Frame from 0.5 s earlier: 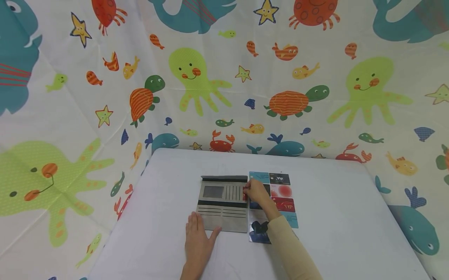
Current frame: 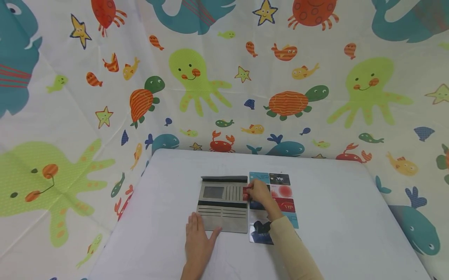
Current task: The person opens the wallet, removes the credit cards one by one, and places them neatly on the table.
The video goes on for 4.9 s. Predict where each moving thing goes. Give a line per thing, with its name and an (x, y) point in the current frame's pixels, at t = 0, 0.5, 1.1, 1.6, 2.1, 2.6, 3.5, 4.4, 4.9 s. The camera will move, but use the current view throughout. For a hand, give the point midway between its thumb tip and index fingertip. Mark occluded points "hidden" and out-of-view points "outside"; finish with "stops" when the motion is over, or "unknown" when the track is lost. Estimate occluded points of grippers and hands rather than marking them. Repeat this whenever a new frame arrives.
red VIP credit card: (246, 193) (246, 193) (249, 193) (252, 193) (255, 193) (259, 192) (270, 202) (287, 225) (289, 236)
right hand: (244, 190) (243, 191) (247, 191) (253, 190) (257, 190) (262, 190) (277, 201) (294, 225) (296, 234)

